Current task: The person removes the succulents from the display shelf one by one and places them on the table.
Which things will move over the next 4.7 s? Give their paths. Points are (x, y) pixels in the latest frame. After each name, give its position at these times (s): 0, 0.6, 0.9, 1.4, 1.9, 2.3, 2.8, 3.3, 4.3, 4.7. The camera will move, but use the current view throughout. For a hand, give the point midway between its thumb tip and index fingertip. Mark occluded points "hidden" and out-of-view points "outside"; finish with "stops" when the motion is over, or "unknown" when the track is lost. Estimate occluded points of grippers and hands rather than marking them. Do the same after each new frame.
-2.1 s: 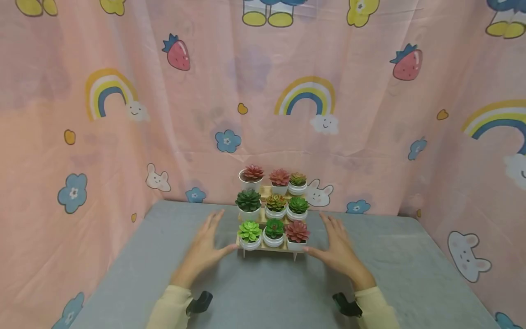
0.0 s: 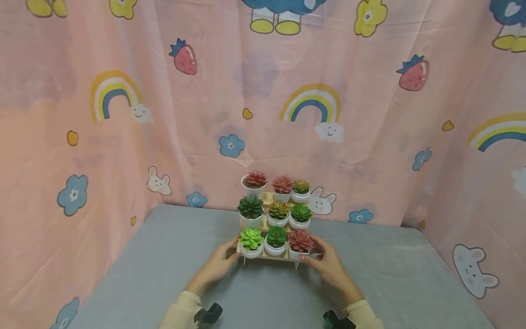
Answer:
red succulent in square white pot: (300, 245) (304, 245) (311, 241) (319, 238) (328, 236) (328, 240) (326, 244) stops
right hand: (310, 242) (314, 243) (320, 238) (328, 235) (336, 234) (336, 239) (337, 245) (335, 248) (337, 247) (341, 236)

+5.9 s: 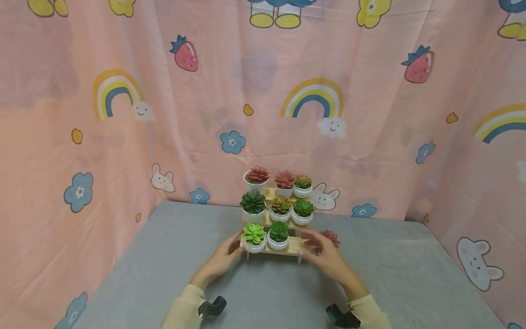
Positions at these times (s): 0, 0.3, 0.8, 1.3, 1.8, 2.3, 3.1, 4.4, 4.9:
dark green succulent with red center in round white pot: (279, 236) (279, 236) (279, 236) (278, 235) (278, 239) (287, 239) (304, 235) (346, 225) (354, 228)
right hand: (306, 239) (298, 243) (291, 236) (287, 237) (286, 239) (294, 239) (312, 235) (353, 225) (361, 228)

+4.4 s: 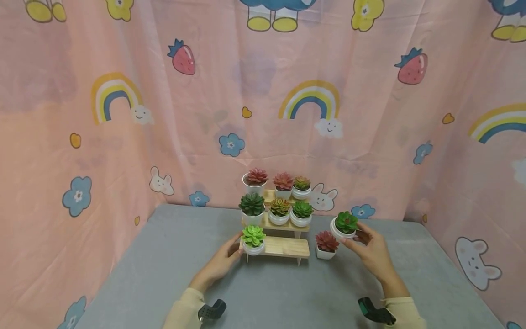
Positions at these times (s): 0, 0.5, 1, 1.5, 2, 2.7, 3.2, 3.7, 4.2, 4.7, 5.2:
dark green succulent with red center in round white pot: (344, 226) (353, 229) (354, 234) (351, 242) (352, 247) stops
right hand: (351, 226) (359, 229) (362, 237) (361, 244) (360, 248) (361, 249) (365, 241) (359, 233) (340, 232) (319, 239) (297, 241)

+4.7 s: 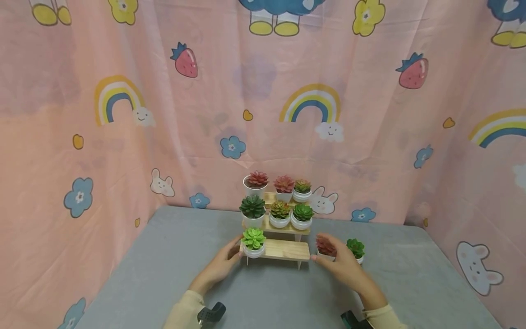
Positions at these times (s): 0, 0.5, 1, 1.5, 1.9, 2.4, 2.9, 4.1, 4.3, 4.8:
lime green succulent in round white pot: (254, 242) (254, 242) (254, 242) (254, 242) (254, 241) (255, 244) (263, 247) (307, 241) (312, 240) (331, 235)
right hand: (319, 242) (298, 244) (270, 242) (263, 242) (261, 241) (261, 244) (269, 248) (313, 239) (317, 238) (336, 233)

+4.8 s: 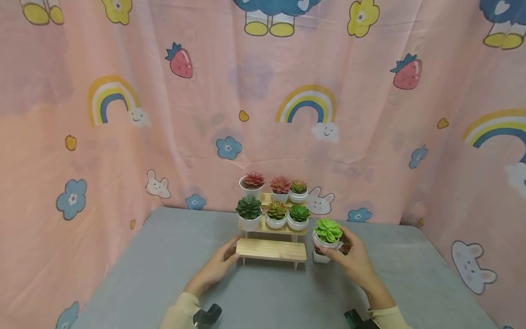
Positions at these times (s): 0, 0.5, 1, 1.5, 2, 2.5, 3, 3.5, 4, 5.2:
lime green succulent in round white pot: (327, 235) (354, 227) (373, 231) (380, 244) (376, 254) stops
right hand: (332, 233) (358, 226) (377, 232) (386, 245) (381, 253) (382, 255) (390, 234) (372, 230) (338, 228) (306, 217)

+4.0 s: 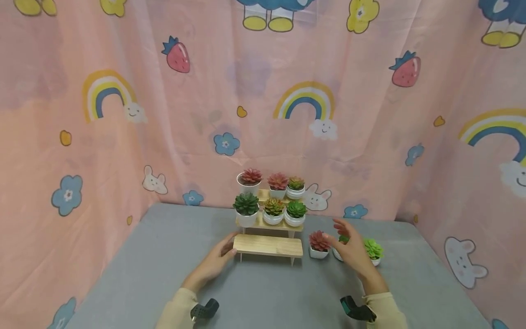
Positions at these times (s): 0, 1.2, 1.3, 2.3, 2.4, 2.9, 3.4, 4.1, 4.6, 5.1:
medium green succulent in round white pot: (295, 213) (296, 213) (295, 213) (301, 214) (301, 213) (300, 215) (309, 224) (328, 258) (324, 271) (322, 272)
right hand: (335, 225) (303, 214) (303, 213) (310, 213) (311, 212) (308, 214) (315, 223) (332, 256) (329, 268) (328, 271)

